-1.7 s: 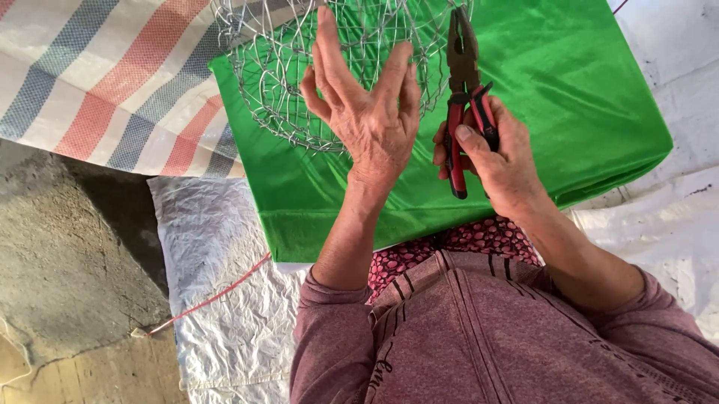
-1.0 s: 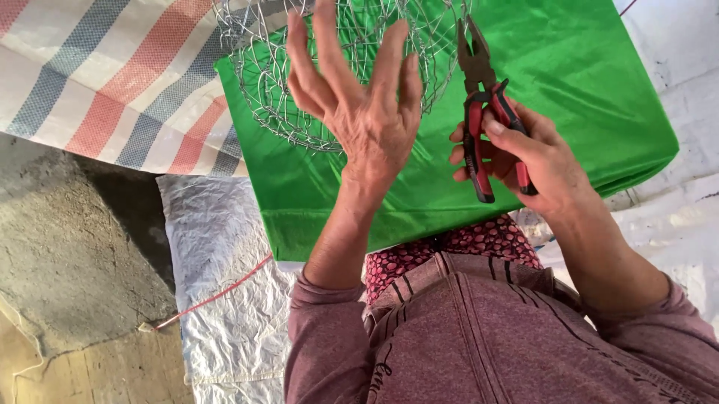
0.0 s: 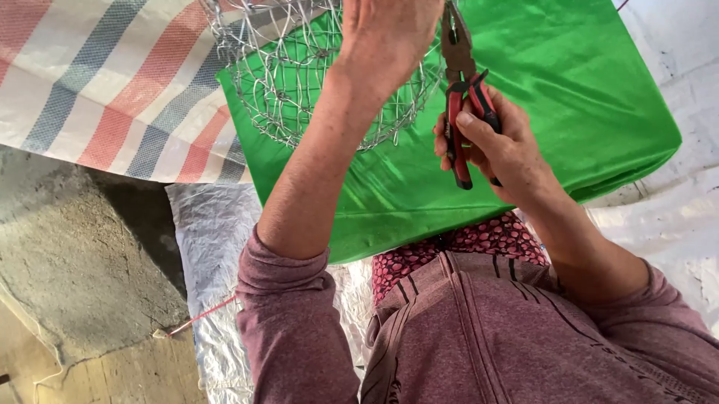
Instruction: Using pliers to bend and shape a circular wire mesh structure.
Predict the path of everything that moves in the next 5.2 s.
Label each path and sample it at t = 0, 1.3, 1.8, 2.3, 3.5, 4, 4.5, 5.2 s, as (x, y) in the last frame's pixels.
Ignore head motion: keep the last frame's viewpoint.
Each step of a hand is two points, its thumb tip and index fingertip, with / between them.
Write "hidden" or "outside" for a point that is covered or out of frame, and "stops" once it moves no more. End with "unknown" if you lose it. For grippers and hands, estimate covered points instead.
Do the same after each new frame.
red and black pliers: (464, 86) (469, 58) (466, 58) (468, 60) (463, 61) (464, 70) (470, 48) (467, 38)
round wire mesh basket: (328, 50) (327, 36) (328, 35) (329, 37) (325, 37) (325, 40) (322, 40) (317, 40)
left hand: (435, 3)/outside outside outside outside outside outside unknown
right hand: (460, 120)/(458, 108) (479, 82)/(470, 79) (464, 85)/(457, 81) (468, 87)/(457, 77) (459, 93)/(455, 84) (463, 101)/(458, 92) (480, 70)/(472, 69) (476, 68)/(465, 60)

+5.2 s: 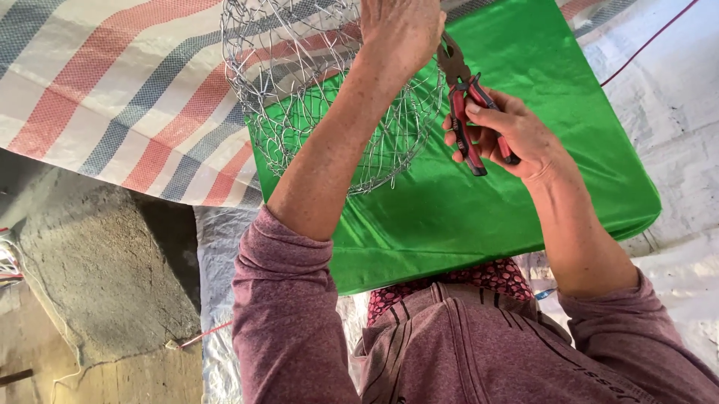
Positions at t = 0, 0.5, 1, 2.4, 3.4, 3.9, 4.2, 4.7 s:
red and black pliers: (462, 86) (462, 86) (489, 108) (397, 155) (425, 158) (433, 170) (460, 169) (451, 153)
round wire mesh basket: (334, 81) hidden hidden (318, 113) (316, 122) (317, 122) (313, 133) (319, 131)
right hand: (469, 112)/(460, 105) (461, 110)/(463, 109) (486, 131)/(476, 115) (410, 187)/(394, 173) (435, 197)/(423, 183) (441, 213)/(431, 196) (468, 211)/(467, 198) (475, 181)/(476, 163)

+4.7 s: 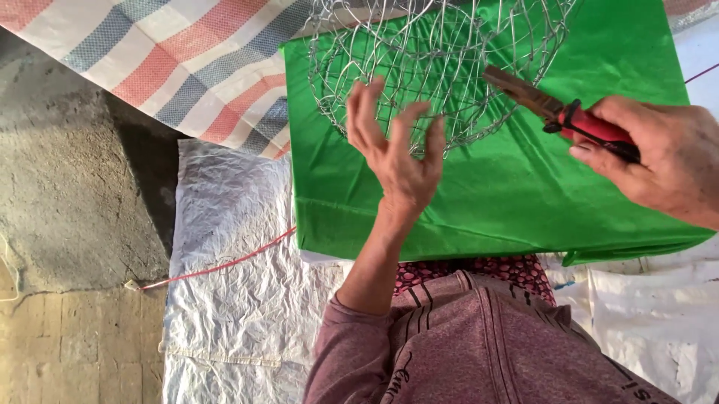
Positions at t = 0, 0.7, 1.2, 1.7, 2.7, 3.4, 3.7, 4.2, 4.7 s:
red and black pliers: (564, 117) (546, 111) (545, 110) (536, 107) (527, 114) (520, 118) (526, 117) (537, 136) (487, 143)
round wire mesh basket: (433, 56) (440, 57) (434, 59) (430, 62) (425, 68) (422, 70) (425, 69) (428, 66) (434, 62)
left hand: (435, 113)/(423, 103) (456, 111)/(458, 109) (453, 109)/(453, 116) (455, 110)/(453, 119) (449, 108)/(448, 121) (446, 107)/(442, 124) (451, 109)/(449, 118) (440, 115)/(431, 115) (432, 109)/(431, 111)
right hand: (584, 153)/(593, 132) (566, 146)/(578, 125) (564, 146)/(577, 125) (569, 130)/(562, 94) (565, 145)/(550, 114) (548, 136)/(546, 110) (556, 148)/(548, 114) (565, 176)/(542, 167) (517, 178)/(474, 169)

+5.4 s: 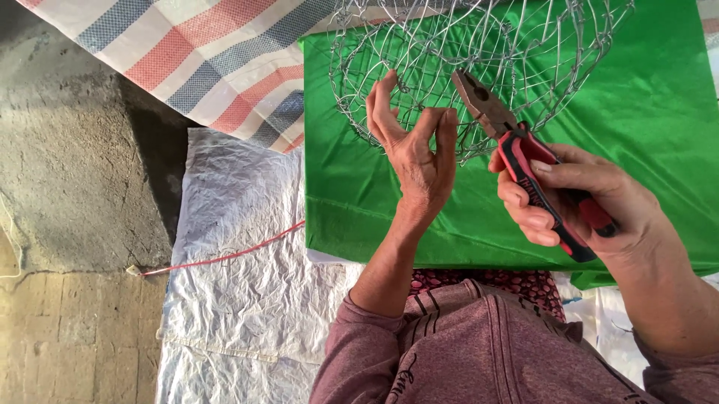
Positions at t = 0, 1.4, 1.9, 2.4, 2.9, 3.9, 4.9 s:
red and black pliers: (511, 139) (485, 150) (479, 150) (476, 149) (476, 153) (601, 192) (523, 177)
left hand: (454, 112)/(453, 118) (431, 98)/(428, 96) (431, 102)/(429, 107) (435, 101)/(428, 114) (438, 99)/(431, 110) (419, 187)/(424, 181) (463, 156)/(464, 144)
right hand: (542, 176)/(495, 166) (507, 188)/(482, 170) (507, 183)/(476, 167) (500, 188)/(478, 175) (496, 193)/(471, 173) (600, 218)/(584, 201) (525, 212)/(537, 203)

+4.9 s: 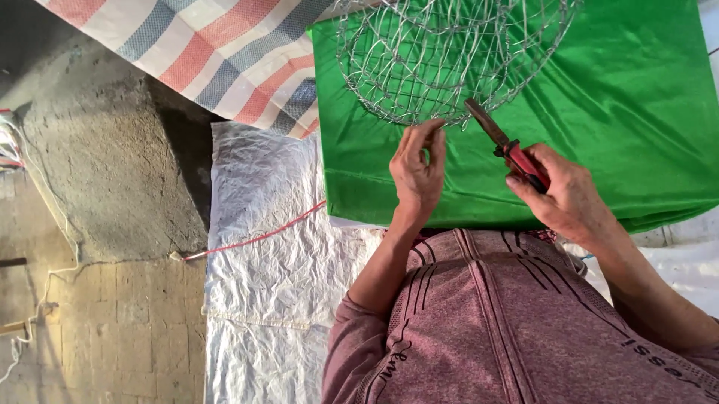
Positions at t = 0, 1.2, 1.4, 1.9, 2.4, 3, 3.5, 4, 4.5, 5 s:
red and black pliers: (508, 148) (508, 135) (503, 135) (496, 133) (499, 131) (492, 134) (493, 129) (486, 135) (560, 111) outside
round wire mesh basket: (449, 39) (438, 50) (436, 54) (434, 55) (438, 57) (439, 60) (440, 61) (444, 40) (446, 26) (458, 26)
left hand: (442, 134)/(441, 122) (442, 135)/(437, 129) (441, 135)/(436, 128) (437, 134)/(416, 126) (436, 130)/(426, 124) (432, 130)/(424, 124) (434, 131)/(425, 121) (431, 130)/(421, 121) (408, 123)/(392, 111) (395, 84)/(382, 67)
right hand: (512, 183)/(523, 173) (528, 162)/(529, 136) (524, 158)/(525, 135) (520, 156)/(520, 116) (518, 144)/(517, 115) (509, 141)/(514, 121) (506, 138)/(515, 115) (507, 146)/(507, 114) (574, 143)/(560, 146) outside

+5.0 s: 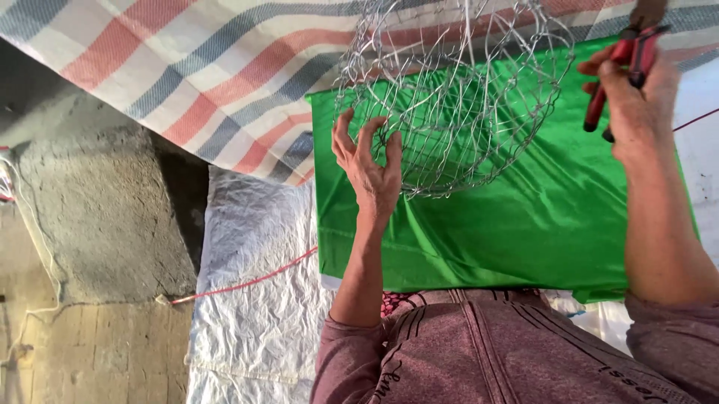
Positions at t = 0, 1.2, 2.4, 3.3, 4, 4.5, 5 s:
red and black pliers: (638, 36) (603, 121) (569, 200) (515, 196) (518, 190) stops
round wire mesh basket: (455, 92) (450, 115) (444, 128) (445, 123) (446, 115) stops
left hand: (399, 137)/(388, 122) (345, 116)/(346, 119) (360, 126)/(364, 115) (480, 112)/(490, 106) (491, 111)/(502, 100) (486, 121)/(502, 111) (489, 115)/(501, 108)
right hand: (602, 70)/(604, 57) (562, 145)/(560, 131) (558, 231)/(567, 215) (525, 224)/(497, 212) (522, 218)/(503, 212) (527, 215)/(515, 210) (527, 227)/(506, 205)

